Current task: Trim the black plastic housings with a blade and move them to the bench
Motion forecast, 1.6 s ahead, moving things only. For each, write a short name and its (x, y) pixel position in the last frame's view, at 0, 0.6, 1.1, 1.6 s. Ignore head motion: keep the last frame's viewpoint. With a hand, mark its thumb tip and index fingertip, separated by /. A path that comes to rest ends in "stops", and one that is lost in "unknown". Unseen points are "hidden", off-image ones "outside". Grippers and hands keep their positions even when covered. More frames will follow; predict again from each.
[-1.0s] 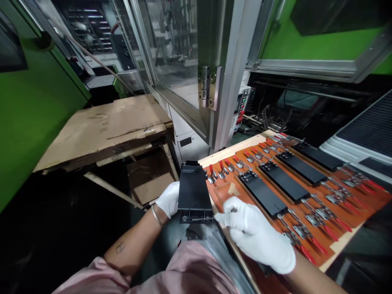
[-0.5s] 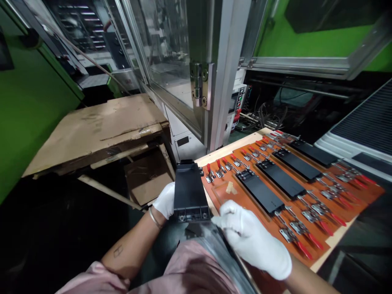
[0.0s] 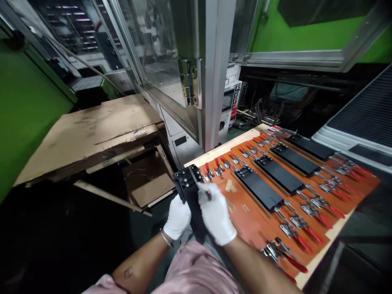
black plastic housing: (192, 200) (197, 200) (204, 203) (211, 205)
thin metal trimming blade: (209, 202) (212, 182) (217, 180) (231, 184)
left hand: (193, 197)/(193, 196) (196, 200)/(198, 199) (201, 204)/(202, 205) (208, 207)/(209, 204)

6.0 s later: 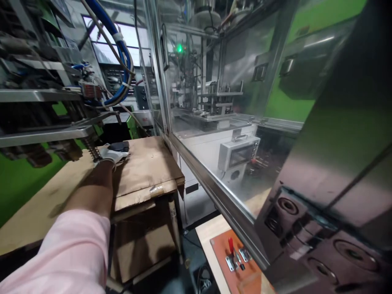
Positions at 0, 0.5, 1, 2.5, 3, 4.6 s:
black plastic housing: hidden (126, 156) outside hidden hidden hidden

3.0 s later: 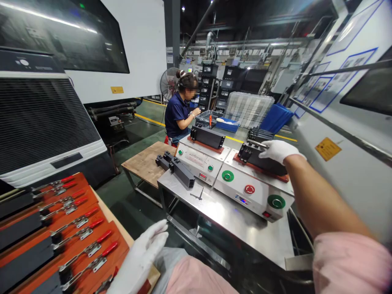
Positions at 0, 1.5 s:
left hand: (166, 233)/(166, 222) (188, 255)/(190, 245)
right hand: (260, 154)/(261, 153) (202, 197)/(200, 196)

